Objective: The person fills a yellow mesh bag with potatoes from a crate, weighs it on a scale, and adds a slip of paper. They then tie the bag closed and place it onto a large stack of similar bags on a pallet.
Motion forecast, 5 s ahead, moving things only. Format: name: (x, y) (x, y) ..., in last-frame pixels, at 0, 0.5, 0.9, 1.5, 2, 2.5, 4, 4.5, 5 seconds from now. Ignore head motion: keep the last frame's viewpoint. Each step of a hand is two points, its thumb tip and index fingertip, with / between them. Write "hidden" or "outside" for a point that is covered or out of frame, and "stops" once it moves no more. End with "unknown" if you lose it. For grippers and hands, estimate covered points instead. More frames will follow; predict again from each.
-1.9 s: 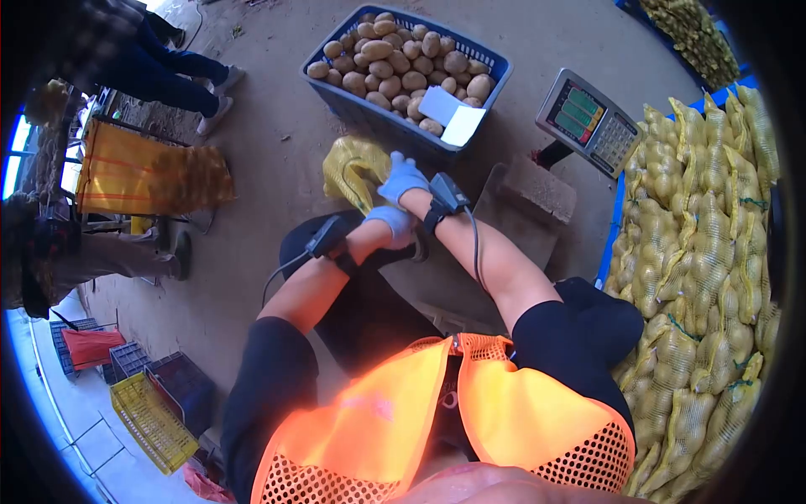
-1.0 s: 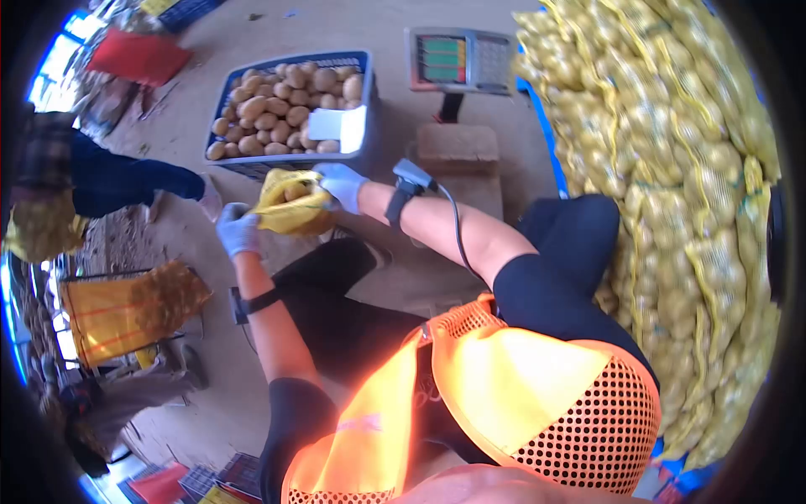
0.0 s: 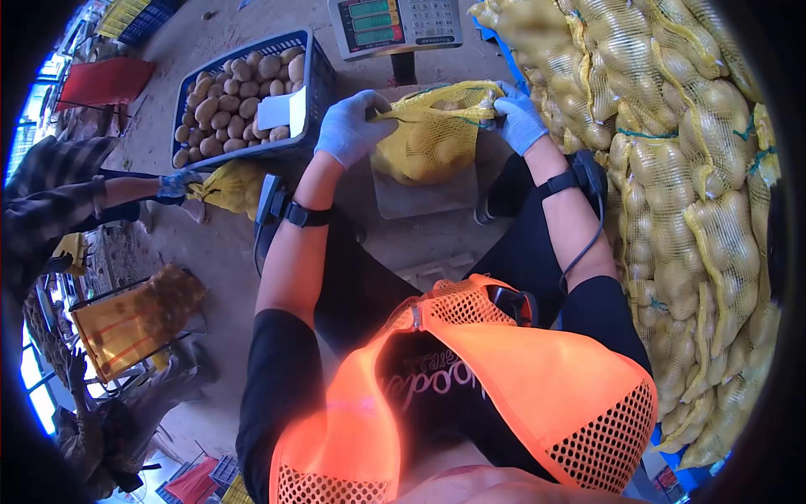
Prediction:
yellow mesh bag of potatoes: (428, 136) (438, 115) (466, 122) (450, 140) (447, 142) (440, 141) (463, 148) stops
left hand: (391, 128)/(383, 113) (377, 83)/(372, 77) (451, 121)/(436, 104) (459, 149)/(453, 134) (451, 142)/(437, 127) (428, 117)/(409, 95) (270, 139)/(283, 123) (318, 192)/(322, 173) (418, 249)/(413, 235)
right hand: (493, 104)/(483, 86) (547, 68)/(550, 75) (511, 89)/(503, 100) (480, 108)/(475, 108) (481, 102)/(479, 109) (474, 98)/(472, 104) (592, 315)/(593, 308) (541, 299)/(559, 289) (529, 299)/(540, 289)

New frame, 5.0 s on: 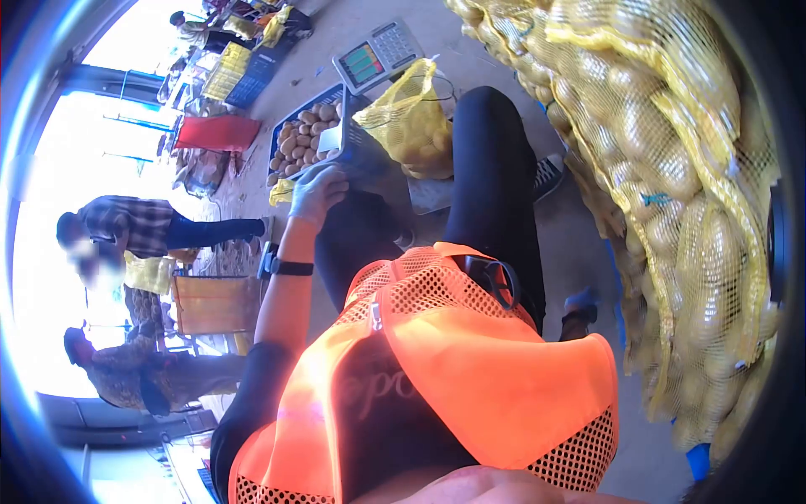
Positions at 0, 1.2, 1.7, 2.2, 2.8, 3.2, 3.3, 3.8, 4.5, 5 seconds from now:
yellow mesh bag of potatoes: (412, 123) (397, 120) (404, 118) (416, 125) (406, 120) (395, 114) (396, 110) (391, 113) (402, 123) (387, 119)
handful of potatoes: hidden hidden hidden hidden hidden (397, 101) (363, 101) hidden hidden hidden
left hand: (331, 169)/(335, 166) (290, 124)/(308, 126) (421, 117)/(417, 111) (422, 112)/(410, 101) (422, 112)/(415, 110) (401, 97)/(399, 93) (364, 87)/(372, 86) (325, 91)/(333, 90) (427, 121)/(420, 114) (304, 121)/(290, 121)
right hand: (576, 296)/(590, 285) (418, 73)/(454, 66) (400, 88)/(402, 92) (395, 87)/(405, 92) (398, 82)/(399, 87) (404, 76)/(411, 78) (406, 71)/(424, 67) (403, 77)/(420, 80) (401, 86)/(419, 91) (402, 75)/(425, 63)

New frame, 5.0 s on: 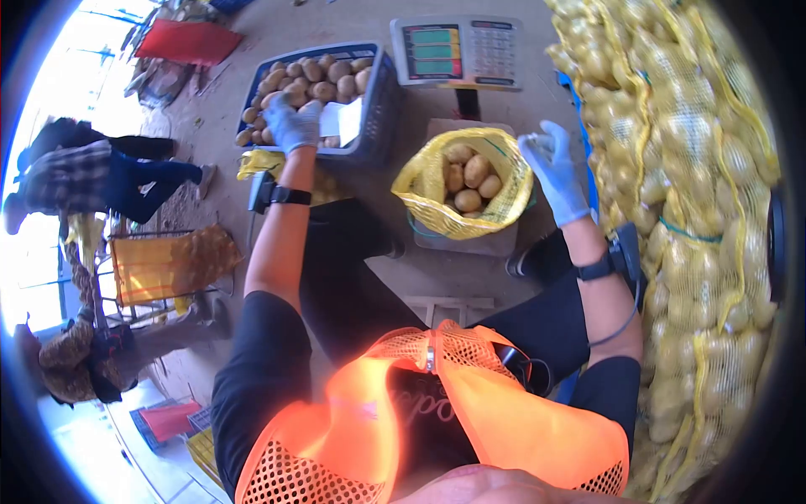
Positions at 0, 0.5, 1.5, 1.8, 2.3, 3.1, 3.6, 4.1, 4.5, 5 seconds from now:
yellow mesh bag of potatoes: (463, 183) (459, 181) (469, 188) (472, 192) (490, 212) (464, 187) (473, 182) (483, 188) (472, 195) (467, 198)
white paper slip: hidden (339, 117) (477, 200) (477, 200) (477, 200) hidden hidden hidden hidden hidden
left hand: (323, 104)/(301, 98) (360, 128)/(348, 127) (410, 151)/(396, 134) (419, 181)/(422, 174) (298, 57)/(322, 38) (478, 261)/(486, 247) (489, 278)/(494, 265) (498, 183)/(488, 173) (458, 150)/(458, 153) (473, 148)/(471, 147)
right hand: (520, 144)/(544, 128) (496, 143)/(502, 138) (515, 185)/(513, 170) (517, 181)/(513, 163) (510, 184)/(512, 143) (466, 154)/(463, 156) (453, 183)/(460, 164) (441, 194)/(442, 177) (489, 151)/(481, 150) (463, 187)/(469, 161)

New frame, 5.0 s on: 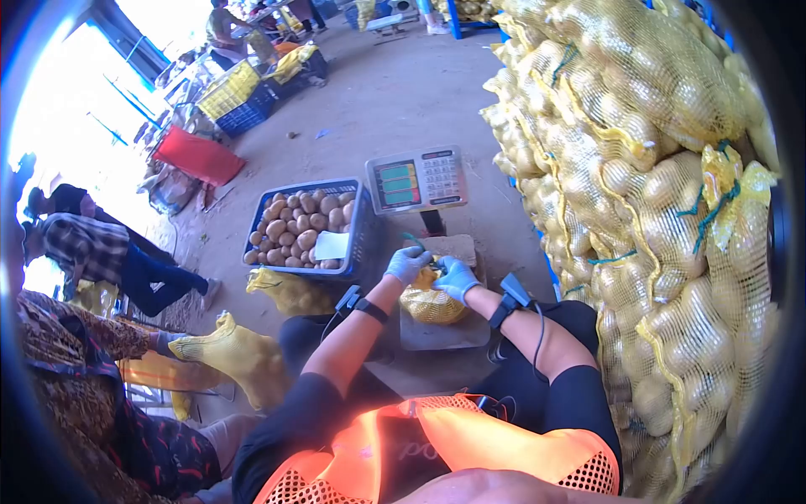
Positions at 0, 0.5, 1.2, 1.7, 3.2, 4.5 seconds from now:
yellow mesh bag of potatoes: (246, 359) (246, 359) (246, 359) (246, 359) (246, 359) (274, 339)
left hand: (432, 256)/(431, 256) (402, 269)/(401, 274) (424, 280)/(423, 273) (436, 286)/(436, 283) (388, 310)/(407, 297) (266, 331)/(254, 324)
right hand: (428, 287)/(431, 267) (433, 266)/(432, 270) (430, 293)/(424, 279) (435, 271)/(437, 266) (497, 234)/(494, 208) (599, 162)/(679, 112)

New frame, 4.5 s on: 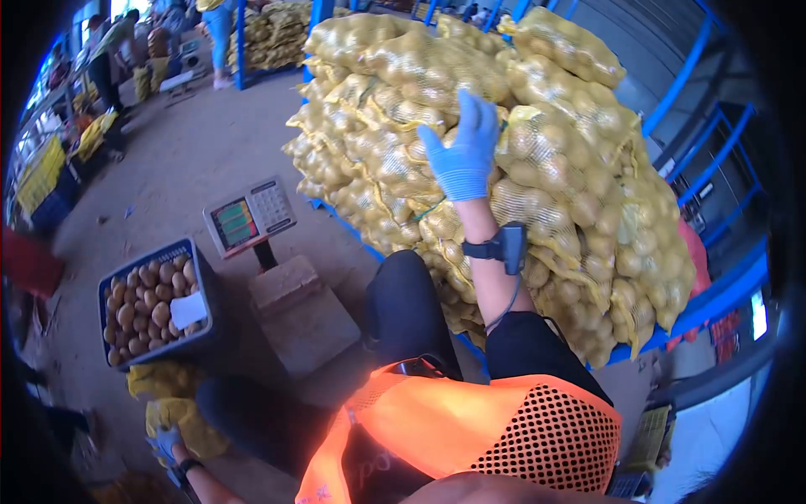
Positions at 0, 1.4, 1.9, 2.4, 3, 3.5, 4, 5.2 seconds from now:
yellow mesh bag of potatoes: (189, 426) (149, 387) (302, 293) (306, 280) (297, 275) (291, 270) stops
right hand: (425, 129)/(465, 94) (261, 343)/(255, 384) (325, 301)/(307, 315) (333, 265)/(340, 285) (314, 231)/(309, 233) (307, 227)/(305, 229) (307, 240)/(304, 241) (323, 206)/(327, 203)

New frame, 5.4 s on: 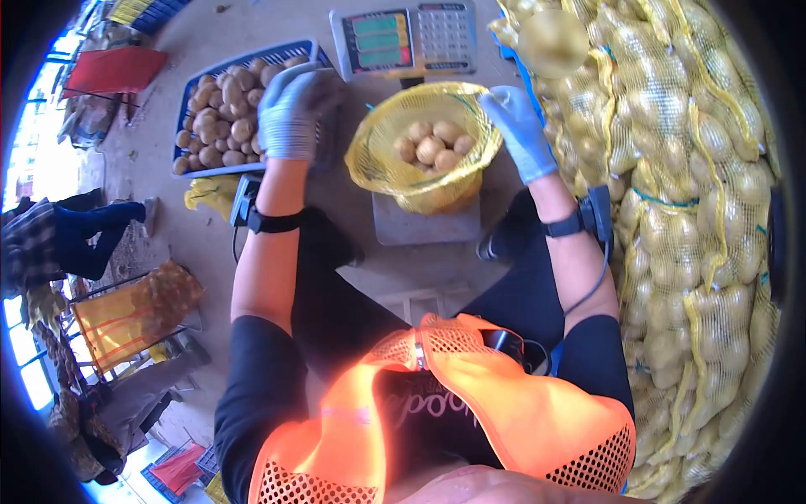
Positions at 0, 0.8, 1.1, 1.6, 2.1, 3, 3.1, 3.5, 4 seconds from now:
yellow mesh bag of potatoes: (426, 149) (425, 146) (425, 146) (434, 152) (425, 146) (426, 146) (426, 145) (424, 150) (440, 159)
white paper slip: hidden hidden hidden hidden hidden (291, 116) (291, 116) (283, 51) (443, 145)
left hand: (321, 82)/(324, 66) (380, 87)/(363, 73) (279, 80)/(289, 78) (461, 144)/(458, 130) (263, 93)/(234, 78) (288, 92)/(276, 99) (286, 105)/(275, 110) (312, 75)/(307, 78) (404, 114)/(410, 100)
right hand: (481, 101)/(491, 91) (528, 85)/(514, 98) (520, 83)/(512, 94) (478, 128)/(478, 132) (545, 81)/(526, 85) (501, 92)/(490, 90) (497, 90)/(486, 86) (471, 122)/(475, 114) (491, 124)/(486, 119)

